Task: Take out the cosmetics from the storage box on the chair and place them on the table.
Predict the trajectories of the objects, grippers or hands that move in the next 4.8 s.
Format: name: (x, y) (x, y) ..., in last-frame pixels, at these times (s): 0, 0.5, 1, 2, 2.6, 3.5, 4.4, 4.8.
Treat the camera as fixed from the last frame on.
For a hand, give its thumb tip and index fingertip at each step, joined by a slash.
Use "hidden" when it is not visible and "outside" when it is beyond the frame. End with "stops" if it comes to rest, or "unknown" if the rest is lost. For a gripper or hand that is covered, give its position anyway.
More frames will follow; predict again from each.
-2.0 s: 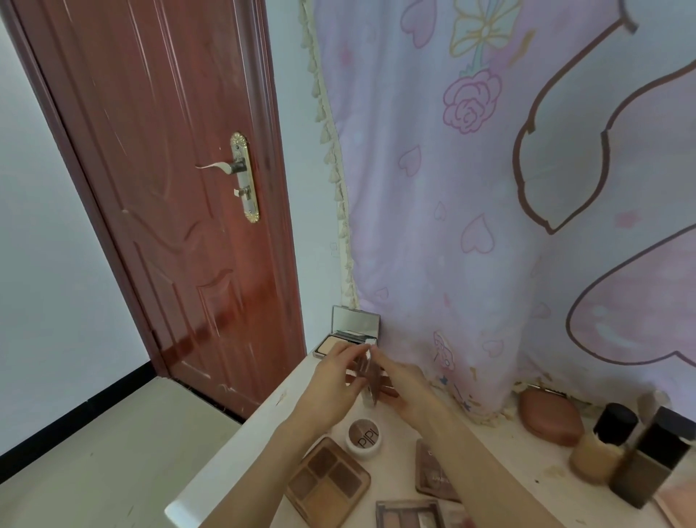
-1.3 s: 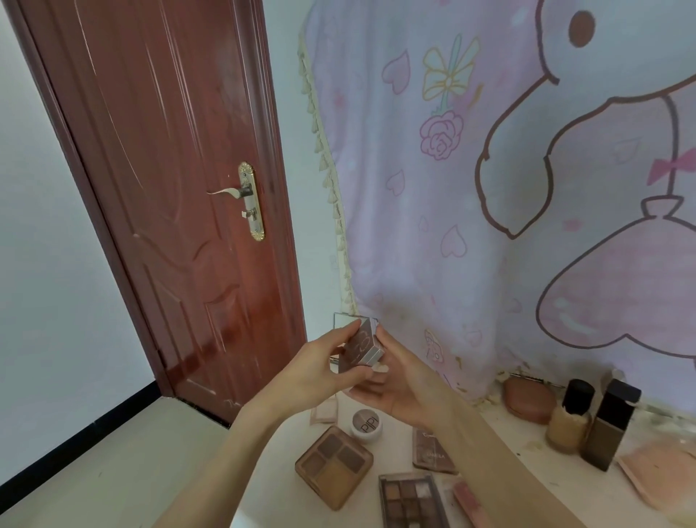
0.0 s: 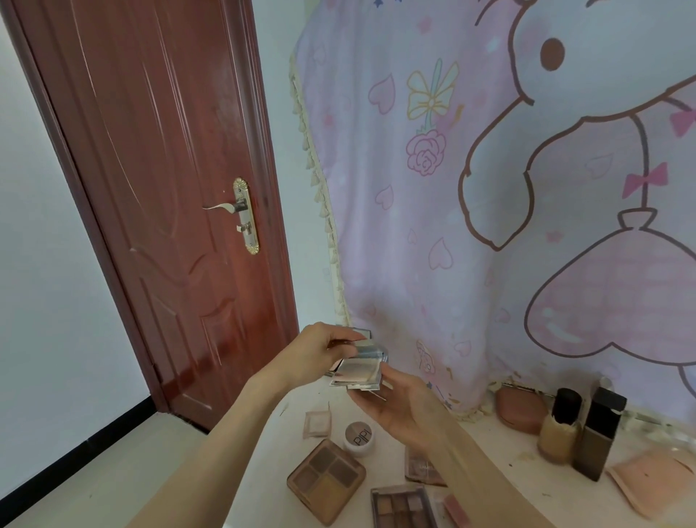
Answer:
silver mirrored powder compact: (358, 370) (383, 358) (381, 364) stops
round white concealer pot: (359, 441) (359, 441) (359, 441) (359, 441) (359, 441) (359, 441) (367, 401) (370, 399)
round clear lid with lettering: (358, 434) (358, 434) (358, 434) (358, 434) (358, 434) (358, 434) (359, 398) (363, 396)
left hand: (351, 347)/(366, 342) (378, 332)/(388, 326) (392, 386)/(357, 358) (390, 396)/(367, 369) (393, 389)/(364, 371) (347, 398)/(350, 381) (369, 406)/(369, 367) (367, 405)/(370, 364)
right hand: (371, 367)/(356, 364) (389, 347)/(382, 344) (387, 357)/(381, 358) (399, 359)/(397, 360) (399, 371)/(390, 364) (379, 397)/(374, 384) (370, 387)/(357, 392) (373, 384)/(348, 393)

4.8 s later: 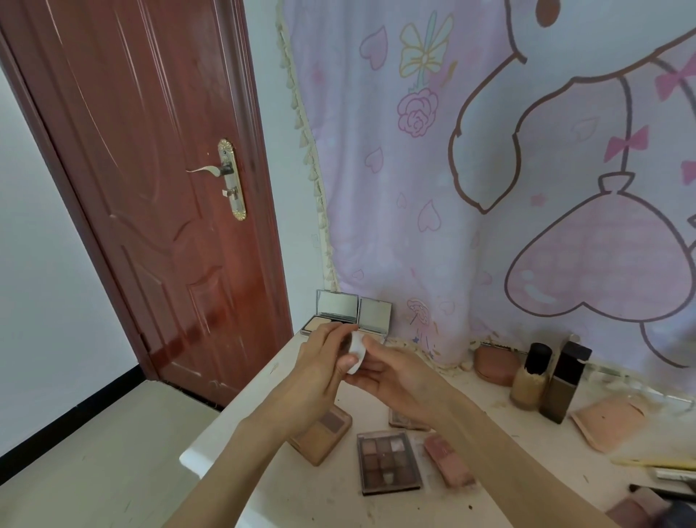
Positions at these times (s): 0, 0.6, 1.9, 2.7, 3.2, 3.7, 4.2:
round white concealer pot: (358, 352) (358, 368) (367, 364) (379, 376) (404, 337) stops
round clear lid with lettering: (351, 348) (350, 364) (354, 360) (362, 366) (378, 365) (396, 365) (397, 359)
left hand: (355, 354)/(358, 321) (360, 372)/(363, 333) (375, 374)/(374, 323) (375, 384)/(372, 344) (390, 372)/(375, 346) (402, 362)/(389, 335) (397, 373)/(389, 353)
right hand: (361, 337)/(336, 347) (356, 349)/(335, 364) (364, 348)/(346, 361) (379, 363)/(360, 371) (397, 352)/(400, 338) (399, 347)/(406, 342) (401, 341)/(410, 324)

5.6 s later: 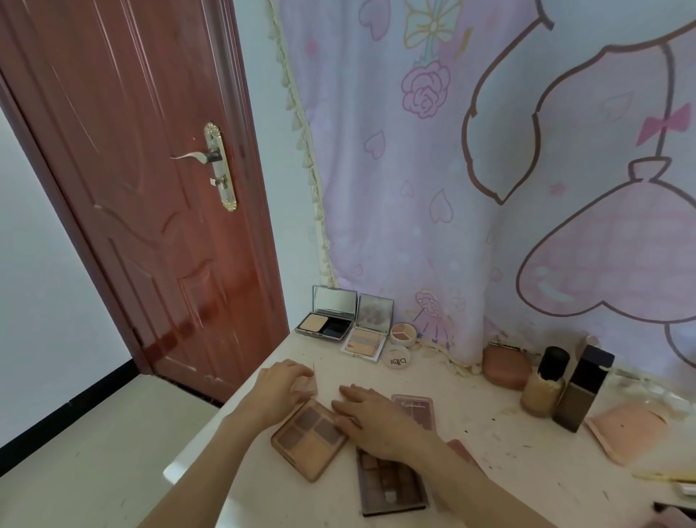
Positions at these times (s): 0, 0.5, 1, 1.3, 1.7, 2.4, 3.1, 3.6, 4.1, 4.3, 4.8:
small clear square highlighter compact: (304, 385) (319, 373) (410, 396) (420, 408) (421, 412) (415, 411) (425, 357) stops
small pink four-shade eyeshadow palette: (415, 414) (415, 414) (415, 414) (415, 414) (415, 414) (415, 414) (415, 414) (415, 414) (415, 414) (413, 418) (405, 393)
left hand: (313, 387)/(314, 364) (328, 381)/(329, 349) (422, 414)/(417, 366) (436, 430)/(432, 382) (424, 435)/(422, 384) (395, 374)/(405, 360) (373, 393)/(354, 361) (371, 394)/(353, 361) (370, 390)/(362, 367) (399, 400)/(385, 391) (426, 405)/(394, 384)
right hand: (335, 412)/(328, 398) (341, 402)/(334, 384) (418, 391)/(396, 406) (428, 410)/(408, 418) (424, 417)/(398, 414) (413, 390)/(412, 393) (436, 345)/(432, 342) (438, 340)/(434, 345) (433, 375)/(429, 365) (434, 395)/(431, 394) (435, 371)/(425, 378)

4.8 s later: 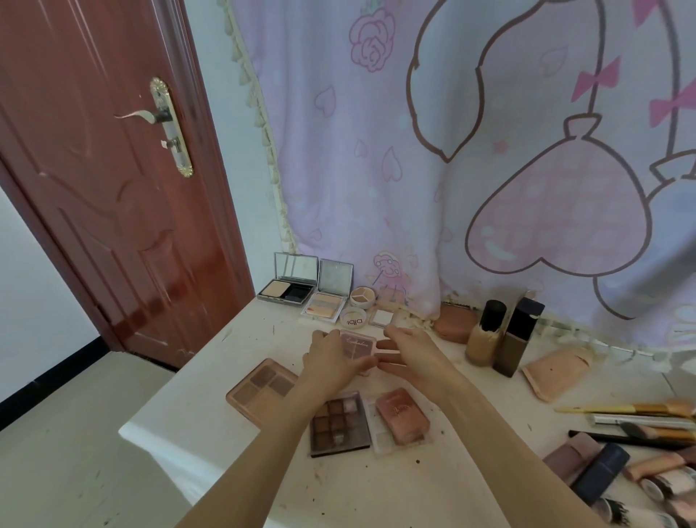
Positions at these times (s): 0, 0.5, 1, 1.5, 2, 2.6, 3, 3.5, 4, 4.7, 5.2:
small pink four-shade eyeshadow palette: (358, 348) (357, 326) (345, 333) (323, 335) (305, 334) (267, 326) (259, 327) (251, 322) (256, 316) stops
tan square contour palette: (263, 392) (263, 392) (263, 392) (263, 392) (263, 392) (263, 392) (263, 392) (263, 392) (263, 392) (264, 390) (241, 358)
left hand: (376, 358)/(349, 341) (365, 332)/(352, 314) (358, 352)/(354, 307) (323, 366)/(337, 312) (295, 342)/(321, 306) (247, 288)/(268, 289) (250, 276)/(268, 278) (261, 335)/(232, 296) (263, 324)/(238, 290) (274, 377)/(253, 336) (262, 355)/(247, 339)
right hand: (385, 326)/(376, 334) (370, 319)/(355, 327) (356, 315)/(333, 323) (326, 318)/(306, 333) (306, 315)/(290, 330) (280, 317)/(265, 317) (270, 294)/(274, 316) (272, 298)/(266, 297) (286, 292)/(279, 293) (287, 348)/(284, 360) (285, 343)/(278, 346)

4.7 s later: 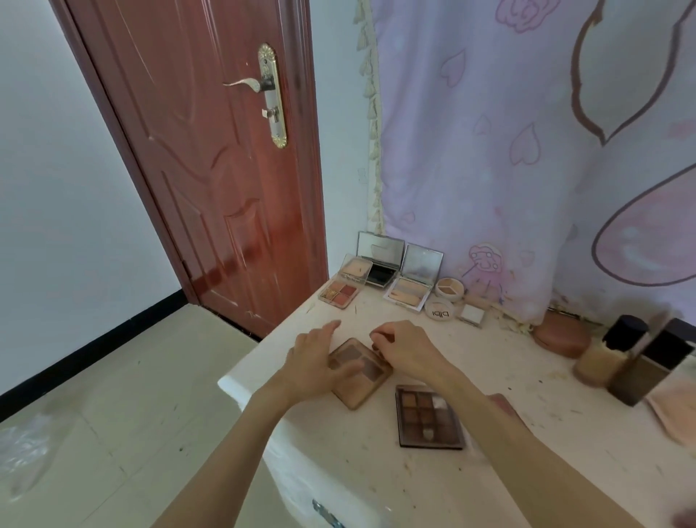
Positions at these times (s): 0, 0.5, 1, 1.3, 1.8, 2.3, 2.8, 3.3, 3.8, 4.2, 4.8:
tan square contour palette: (356, 371) (349, 335) (386, 333) (392, 334) (390, 340) (386, 355) (365, 361) (373, 326) (366, 317) stops
left hand: (362, 359)/(340, 314) (361, 338)/(344, 318) (401, 370)/(389, 317) (409, 379)/(397, 293) (406, 378)/(404, 294) (376, 330)/(398, 311) (387, 289)/(371, 253) (388, 350)/(336, 303) (377, 335)/(334, 300) (375, 330)/(330, 298) (368, 332)/(330, 304)
right hand: (375, 332)/(369, 343) (381, 328)/(370, 329) (402, 323)/(368, 328) (412, 319)/(371, 317) (405, 320)/(370, 322) (409, 338)/(380, 320) (397, 318)/(376, 314) (399, 299)/(386, 298) (401, 293)/(397, 304) (405, 289)/(399, 296) (418, 310)/(413, 303)

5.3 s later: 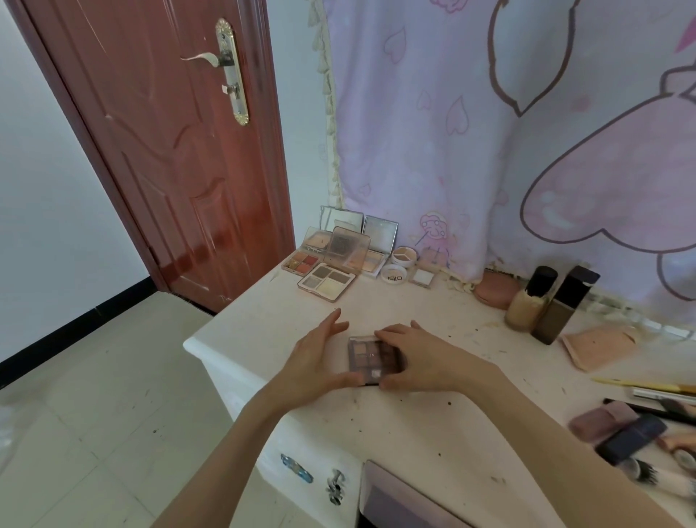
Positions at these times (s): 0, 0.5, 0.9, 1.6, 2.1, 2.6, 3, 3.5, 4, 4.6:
dark nine-shade eyeshadow palette: (373, 359) (355, 335) (343, 333) (339, 334) (362, 319) (366, 304) (366, 299) stops
left hand: (370, 377)/(342, 306) (351, 357)/(331, 304) (336, 348)/(316, 304) (336, 341)/(320, 304) (368, 336)/(340, 308) (380, 319)/(340, 291) (372, 310)/(336, 283) (368, 309)/(335, 284) (386, 333)/(385, 306) (412, 363)/(425, 345)
right hand: (374, 377)/(371, 324) (351, 345)/(352, 319) (340, 338)/(339, 321) (349, 307)/(342, 317) (399, 266)/(395, 293) (395, 253)/(393, 273) (403, 256)/(396, 254) (405, 260)/(402, 256) (444, 322)/(438, 318) (431, 368)/(442, 342)

